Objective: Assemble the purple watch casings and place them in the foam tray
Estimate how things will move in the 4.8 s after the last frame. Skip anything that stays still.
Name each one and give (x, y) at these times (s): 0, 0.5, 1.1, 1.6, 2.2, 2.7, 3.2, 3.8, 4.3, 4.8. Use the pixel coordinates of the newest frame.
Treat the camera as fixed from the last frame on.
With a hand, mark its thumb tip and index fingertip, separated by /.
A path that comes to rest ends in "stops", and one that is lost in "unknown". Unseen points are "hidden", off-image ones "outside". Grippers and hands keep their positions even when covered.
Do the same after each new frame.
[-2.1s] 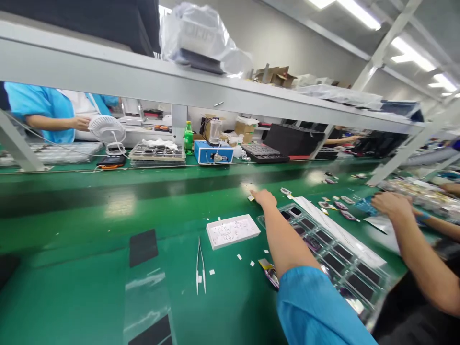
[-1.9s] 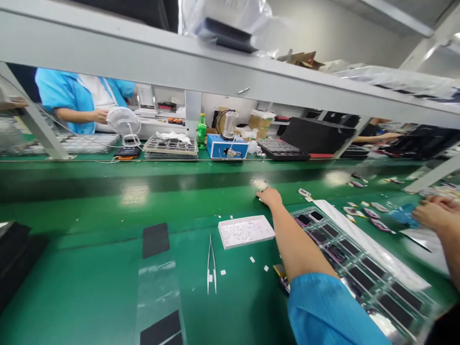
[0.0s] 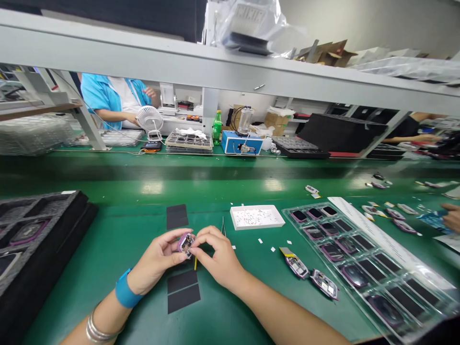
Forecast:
purple watch casing with battery: (187, 244) (186, 244) (187, 245) (188, 248) (192, 261) (181, 251) (180, 245) (184, 263) (178, 253) (177, 261)
left hand: (188, 255)/(191, 231) (187, 249)/(191, 229) (183, 249)/(188, 230) (188, 253)/(191, 231) (189, 262)/(199, 243) (180, 255)/(187, 233) (177, 250)/(184, 232) (191, 258)/(194, 250) (184, 247)/(183, 243) (184, 252)/(185, 248)
right hand: (192, 249)/(191, 250) (194, 248)/(192, 251) (203, 240)/(201, 242) (201, 245)/(197, 251) (191, 252)/(190, 251) (185, 262)/(186, 233) (197, 245)/(194, 233) (191, 251)/(186, 240) (198, 242)/(198, 238) (196, 273)/(193, 273)

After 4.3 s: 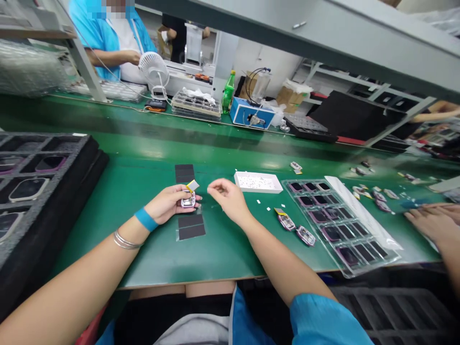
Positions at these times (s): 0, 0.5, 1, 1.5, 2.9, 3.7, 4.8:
purple watch casing with battery: (188, 199) (188, 204) (190, 203) (189, 203) (190, 204) (192, 203) (103, 213)
small black adhesive pad: hidden (198, 213) (199, 203) (203, 206) hidden hidden hidden
left hand: (194, 195)/(193, 192) (194, 198)/(195, 196) (197, 199)/(198, 194) (196, 198)/(195, 195) (201, 197)/(196, 197) (201, 202)/(199, 195) (94, 218)/(111, 178)
right hand: (207, 192)/(206, 190) (202, 217)/(200, 217) (202, 213)/(201, 216) (205, 202)/(207, 205) (196, 207)/(196, 203) (200, 197)/(193, 199) (200, 198)/(201, 182)

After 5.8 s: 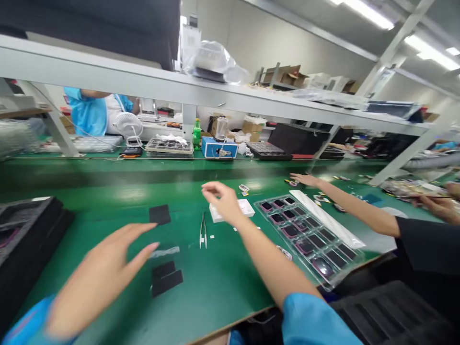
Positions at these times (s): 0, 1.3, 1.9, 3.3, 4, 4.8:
white watch casing with battery: (244, 189) (175, 231) (170, 238) (172, 238) (170, 236) (174, 241)
left hand: (152, 243)/(152, 224) (168, 230)/(172, 214) (173, 245)/(171, 223) (174, 239)/(172, 222) (176, 238)/(172, 222) (176, 238)/(178, 226)
right hand: (205, 191)/(202, 186) (178, 231)/(177, 218) (176, 235)/(174, 235) (181, 230)/(178, 233) (179, 229)/(178, 233) (182, 226)/(177, 221)

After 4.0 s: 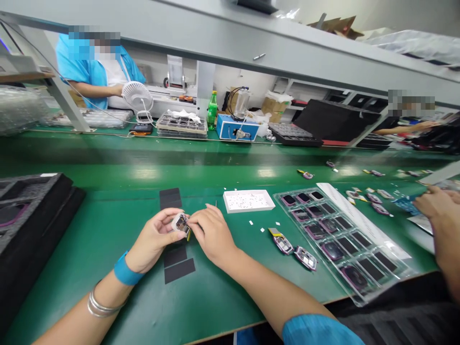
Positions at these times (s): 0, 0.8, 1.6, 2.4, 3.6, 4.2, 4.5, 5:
white watch casing with battery: (180, 224) (183, 230) (167, 224) (170, 237) (172, 230) (176, 235) stops
left hand: (186, 233)/(182, 213) (187, 232)/(189, 217) (176, 220)/(175, 217) (174, 231)/(178, 226) (180, 226)/(177, 224) (187, 229)/(183, 226) stops
right hand: (190, 222)/(189, 226) (194, 219)/(188, 213) (189, 223)/(183, 224) (187, 243)/(185, 248) (189, 228)/(191, 230) (181, 238)/(187, 230) (180, 238)/(186, 232) (182, 235)/(182, 232)

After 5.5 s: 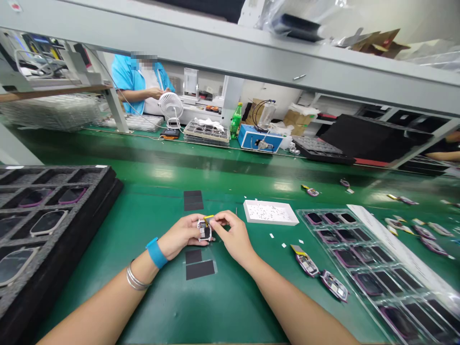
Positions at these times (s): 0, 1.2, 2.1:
white watch casing with battery: (205, 230) (210, 233) (113, 276)
left hand: (212, 233)/(211, 222) (218, 244)/(219, 228) (113, 296)/(117, 241)
right hand: (212, 220)/(212, 223) (208, 243)/(202, 218) (214, 224)/(213, 209)

